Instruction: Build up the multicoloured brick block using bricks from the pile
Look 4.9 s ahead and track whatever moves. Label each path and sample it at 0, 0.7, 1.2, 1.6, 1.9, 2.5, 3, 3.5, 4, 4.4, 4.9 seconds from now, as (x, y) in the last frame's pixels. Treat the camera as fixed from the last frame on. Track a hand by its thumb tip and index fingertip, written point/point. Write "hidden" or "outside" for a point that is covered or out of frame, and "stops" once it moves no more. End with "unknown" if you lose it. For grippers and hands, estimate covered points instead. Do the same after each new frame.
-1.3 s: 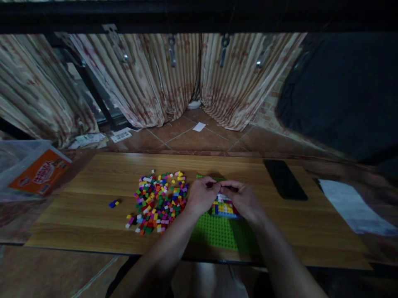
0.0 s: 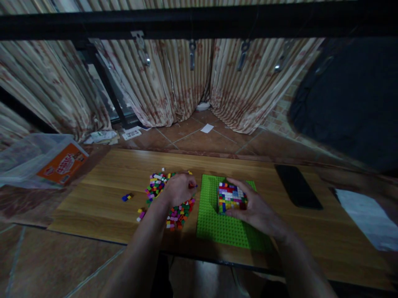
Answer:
small lilac brick: hidden hidden (222, 190) (237, 180) (230, 183) hidden hidden hidden hidden hidden hidden
left hand: (194, 189)/(195, 190) (198, 184)/(196, 189) (225, 190)/(222, 193) (214, 174)/(215, 174) (223, 177)/(226, 173) (227, 182)/(228, 176) (227, 183)/(229, 179) (227, 181)/(229, 178) (227, 183)/(234, 182) (228, 183)/(235, 183) (228, 184)/(236, 186)
right hand: (227, 212)/(227, 179) (233, 191)/(233, 178) (224, 193)/(217, 187) (240, 182)/(236, 180) (233, 184)/(229, 182) (231, 184)/(226, 184) (231, 184)/(226, 184) (231, 186)/(227, 184) (231, 183)/(228, 185) stops

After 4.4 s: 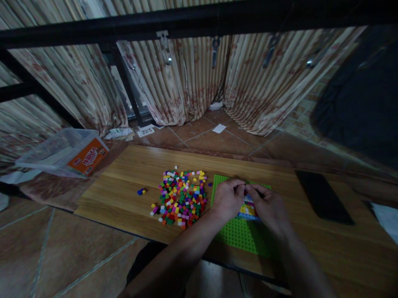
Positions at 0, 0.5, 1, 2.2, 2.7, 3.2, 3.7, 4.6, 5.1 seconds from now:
small dark purple brick: (210, 184) (210, 184) hidden (241, 183) (244, 185) hidden hidden hidden hidden
left hand: (243, 185)/(251, 186) (243, 186)/(251, 190) (210, 181)/(219, 179) (240, 187)/(244, 186) (242, 185)/(247, 179) (234, 180)/(238, 175) (231, 179)/(236, 177) (231, 185)/(236, 182) (233, 186)/(238, 183)
right hand: (247, 185)/(243, 187) (246, 185)/(243, 188) (252, 183)/(247, 187) (246, 188)/(241, 183) (248, 187)/(243, 184) (247, 196)/(243, 193) (243, 204)/(240, 208) (258, 189)/(253, 182) (253, 188)/(244, 185)

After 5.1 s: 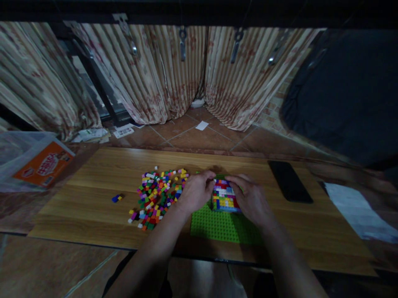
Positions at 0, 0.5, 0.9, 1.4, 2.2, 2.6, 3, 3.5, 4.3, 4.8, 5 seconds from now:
small yellow brick: hidden hidden hidden hidden hidden hidden (215, 180) (220, 180) (235, 176) (231, 181) (230, 181)
left hand: (213, 182)/(218, 178) (214, 184)/(220, 179) (214, 183)/(220, 180) (215, 184)/(221, 181) (185, 179)/(188, 179) (194, 176)/(197, 178) (212, 182)/(219, 181) (216, 182)/(222, 177) (209, 175)/(216, 172) stops
right hand: (231, 182)/(223, 180) (232, 183)/(225, 171) (231, 182)/(224, 172) (230, 182)/(224, 171) (233, 178)/(229, 174) (236, 176)/(232, 173) (226, 182)/(221, 178) (222, 183)/(214, 180) (238, 178)/(232, 175) (229, 182)/(227, 180) (228, 182)/(227, 181)

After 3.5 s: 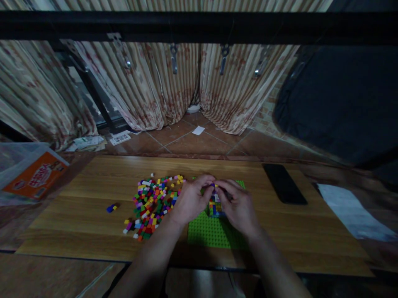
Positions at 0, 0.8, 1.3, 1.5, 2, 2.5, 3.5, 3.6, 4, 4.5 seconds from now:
small yellow brick: (215, 185) (230, 181) (226, 186) (225, 186) (225, 187) (225, 186) hidden hidden hidden hidden
small purple brick: hidden (206, 180) (206, 182) (206, 182) (208, 183) (210, 182) (214, 181) (215, 183) (234, 179) (228, 186)
left hand: (212, 188)/(217, 182) (205, 181)/(211, 178) (206, 183)/(212, 179) (206, 184)/(212, 180) (207, 185)/(214, 181) (208, 184)/(214, 180) (211, 186)/(219, 176) (212, 186)/(219, 176) (204, 183)/(210, 175) (207, 188)/(212, 180)
right hand: (218, 189)/(209, 185) (233, 183)/(227, 180) (225, 187)/(223, 185) (224, 187)/(223, 186) (224, 188)/(223, 186) (225, 189)/(222, 185) (217, 187)/(211, 184) (218, 188)/(212, 182) (236, 181)/(231, 178) (228, 188)/(227, 186)

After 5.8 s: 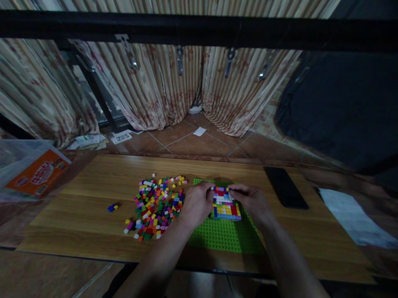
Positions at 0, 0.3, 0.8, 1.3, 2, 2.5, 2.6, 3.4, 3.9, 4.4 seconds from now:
small bright pink brick: hidden hidden hidden hidden (211, 183) (221, 183) (220, 183) (234, 184) (232, 188) hidden
left hand: (212, 192)/(217, 187) (212, 192)/(218, 188) (210, 191)/(215, 186) (182, 191)/(184, 192) (211, 184)/(211, 181) (221, 189)/(222, 188) (221, 188)/(221, 187) (205, 184)/(208, 184) (208, 186)/(211, 187) (210, 187)/(213, 189)
right hand: (227, 192)/(228, 188) (228, 192)/(227, 188) (223, 188)/(222, 189) (226, 186)/(225, 184) (225, 186)/(222, 181) (223, 187)/(218, 184) (223, 187)/(218, 184) (237, 187)/(232, 186) (235, 190)/(230, 190) (234, 189)/(229, 191)

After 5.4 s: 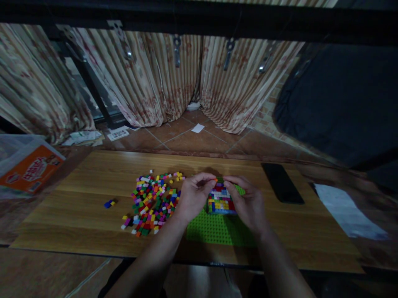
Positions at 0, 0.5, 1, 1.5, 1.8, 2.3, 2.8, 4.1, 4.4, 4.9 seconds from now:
small orange brick: (216, 180) (219, 181) (237, 184) (232, 186) hidden hidden hidden hidden hidden hidden
small pale pink brick: hidden hidden hidden hidden hidden hidden hidden (218, 182) (220, 182) (210, 185)
left hand: (216, 182)/(217, 181) (218, 185)/(221, 184) (208, 183)/(212, 182) (209, 187)/(213, 184) (209, 188)/(213, 184) (179, 178)/(185, 173) (180, 179)/(184, 179) (216, 185)/(218, 184) (203, 184)/(209, 180) (204, 189)/(211, 186)
right hand: (227, 183)/(222, 180) (221, 186)/(217, 183) (237, 185)/(235, 185) (234, 186)/(231, 187) (234, 186)/(230, 186) (238, 188)/(234, 184) (241, 185)/(236, 183) (221, 185)/(216, 184) (222, 185)/(218, 183) (212, 188)/(211, 187)

